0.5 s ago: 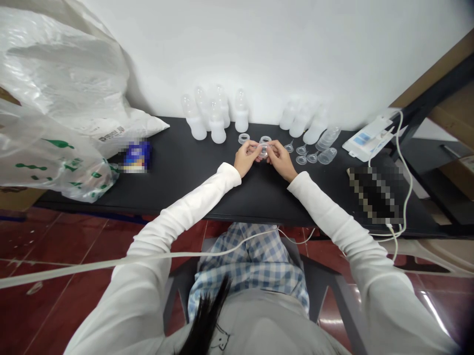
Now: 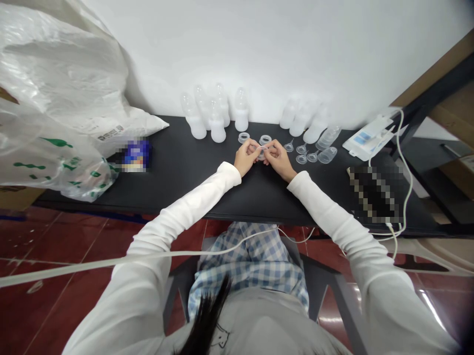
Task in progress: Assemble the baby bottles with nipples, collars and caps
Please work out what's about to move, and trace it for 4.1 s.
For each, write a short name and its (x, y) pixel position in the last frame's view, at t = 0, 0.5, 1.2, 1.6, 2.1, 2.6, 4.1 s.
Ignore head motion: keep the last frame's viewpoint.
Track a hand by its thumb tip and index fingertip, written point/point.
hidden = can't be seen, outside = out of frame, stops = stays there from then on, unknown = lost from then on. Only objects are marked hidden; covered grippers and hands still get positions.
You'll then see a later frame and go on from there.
translucent screw collar: (261, 151) (264, 149) (263, 149) (264, 150) (263, 147) (263, 145) (275, 141)
clear silicone nipple: (262, 151) (264, 150) (263, 149) (264, 150) (264, 146) (263, 143) (277, 136)
frosted baby bottle body: (315, 129) (315, 129) (315, 129) (315, 129) (315, 129) (314, 129) (268, 156)
left hand: (265, 146)/(258, 149) (265, 149)/(257, 148) (265, 150)/(257, 150) (266, 147)/(258, 148) (264, 145)/(257, 147) (261, 148)/(254, 144) (270, 149)/(265, 137)
right hand: (260, 149)/(263, 149) (262, 147)/(263, 145) (260, 149)/(264, 148) (263, 146)/(265, 147) (269, 142)/(268, 140) (312, 126)/(319, 118) (273, 141)/(271, 131)

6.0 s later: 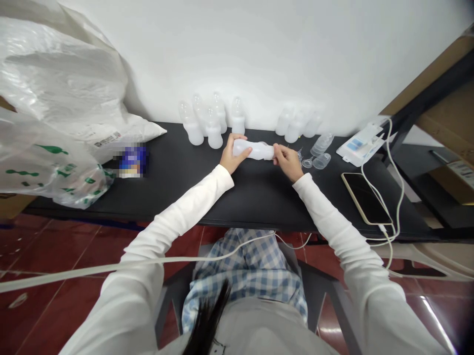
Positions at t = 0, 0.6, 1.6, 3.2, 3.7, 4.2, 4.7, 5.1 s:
translucent screw collar: (270, 153) (272, 156) (266, 144) (273, 159) (268, 158) (191, 127) (198, 120) (200, 125)
clear silicone nipple: hidden hidden (275, 142) hidden hidden (186, 114) (196, 109) (197, 114)
frosted baby bottle body: (250, 150) (255, 155) (247, 147) (254, 159) (249, 158) (198, 143) (201, 135) (203, 138)
clear dome cap: hidden hidden hidden (281, 159) (275, 157) (185, 112) (196, 108) (197, 113)
left hand: (251, 148)/(244, 140) (254, 147)/(250, 148) (249, 142)/(242, 140) (246, 145)/(246, 152) (248, 169)/(245, 151) (204, 149)/(192, 146) (207, 143)/(194, 139) (224, 149)/(221, 144)
right hand: (273, 144)/(273, 160) (270, 150)/(269, 153) (323, 128)/(329, 129) (281, 149)/(275, 154) (270, 144)/(276, 155) (262, 155)/(257, 155) (277, 152)/(276, 153) (278, 156)/(277, 154)

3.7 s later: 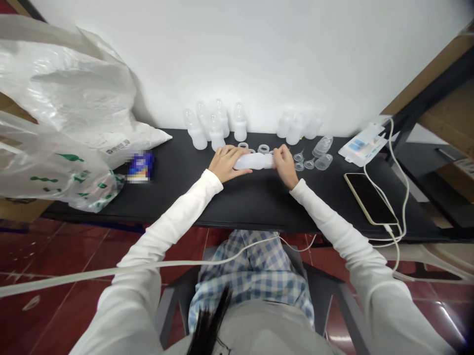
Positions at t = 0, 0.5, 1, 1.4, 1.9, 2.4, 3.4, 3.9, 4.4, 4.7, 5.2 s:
translucent screw collar: (270, 161) (195, 133) (202, 126) (203, 130) stops
clear silicone nipple: hidden (190, 121) (200, 116) (200, 120) stops
frosted baby bottle body: (251, 162) (202, 148) (205, 140) stops
clear dome cap: (276, 160) (190, 119) (200, 115) (200, 119) stops
translucent screw collar: hidden (250, 154) (250, 154) (250, 154) (250, 154) (252, 157) (263, 157) stops
clear silicone nipple: (286, 155) (286, 155) hidden hidden hidden (285, 156) (274, 155) (263, 158) stops
left hand: (250, 171)/(247, 154) (207, 154)/(196, 151) (210, 147)/(197, 144) (227, 153)/(224, 148) (250, 158)/(251, 150) (253, 161)/(255, 157) (263, 154)/(258, 156) (264, 157)/(257, 156) (264, 159)/(259, 158) stops
right hand: (271, 148)/(278, 158) (263, 158)/(259, 158) (278, 155)/(278, 155) (280, 158)/(279, 157) (282, 158)/(279, 153) (284, 159)/(284, 155) (266, 153)/(270, 153) (263, 156)/(263, 155) (260, 159)/(264, 158) (264, 156)/(265, 154) (260, 159)/(263, 156)

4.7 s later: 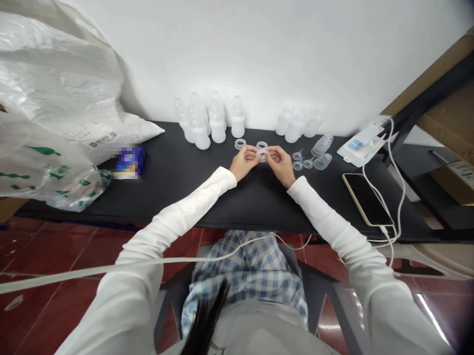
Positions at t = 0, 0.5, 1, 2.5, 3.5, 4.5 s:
translucent screw collar: (261, 153) (260, 155) (260, 152) (302, 139) (266, 154) (272, 161)
clear silicone nipple: (262, 154) (260, 155) (261, 152) (309, 138) (272, 155) hidden
frosted baby bottle body: (283, 123) (283, 123) (283, 123) (280, 120) (251, 156) (260, 162)
left hand: (263, 157)/(257, 153) (260, 159)/(254, 155) (262, 155)/(255, 153) (283, 123)/(280, 108) (258, 166)/(254, 150) (265, 170)/(267, 160)
right hand: (263, 154)/(264, 151) (259, 157)/(261, 153) (259, 156)/(264, 152) (311, 133)/(307, 136) (270, 158)/(271, 151) (275, 157)/(274, 155)

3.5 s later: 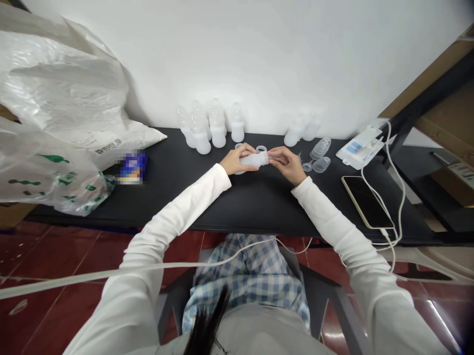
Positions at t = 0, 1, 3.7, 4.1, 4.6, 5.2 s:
translucent screw collar: (264, 158) (271, 165) (250, 148) (252, 151) (256, 151) (255, 157)
clear silicone nipple: (271, 159) hidden (258, 142) (261, 148) (265, 149) hidden
frosted baby bottle body: (250, 161) (259, 166) (239, 155) (241, 157) (241, 157) (239, 171)
clear dome cap: (321, 165) (321, 165) (321, 165) (325, 163) (266, 149) (262, 154)
left hand: (257, 170)/(254, 154) (264, 174)/(267, 164) (248, 162)/(242, 145) (248, 162)/(246, 145) (247, 163)/(248, 146) (253, 163)/(256, 164)

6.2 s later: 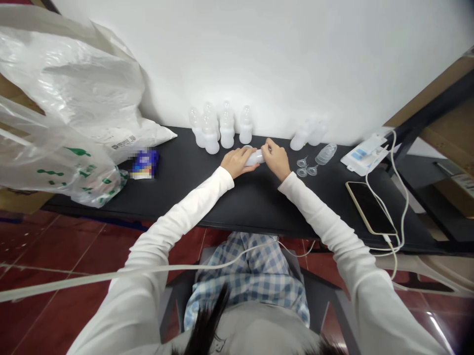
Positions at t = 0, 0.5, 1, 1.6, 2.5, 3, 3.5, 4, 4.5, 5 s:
translucent screw collar: (260, 156) (225, 130) (226, 127) (226, 133) stops
frosted baby bottle body: (250, 159) (224, 144) (226, 143) (226, 147) stops
clear dome cap: (238, 127) (225, 115) (227, 114) (226, 121) stops
translucent screw collar: (247, 149) (247, 149) (247, 149) (250, 151) (267, 154) stops
clear silicone nipple: (301, 173) (300, 171) (299, 170) (291, 164) (269, 155) stops
left hand: (258, 164)/(255, 150) (234, 142)/(219, 137) (235, 145)/(223, 137) (255, 152)/(253, 149) (266, 149)/(261, 152) (269, 154)/(263, 153) (267, 155)/(263, 156) (267, 157)/(263, 156) stops
right hand: (264, 144)/(262, 149) (290, 173)/(289, 172) (298, 173)/(296, 169) (287, 163)/(287, 161) (268, 153)/(269, 153) (269, 154)/(267, 151) (265, 157)/(266, 155) stops

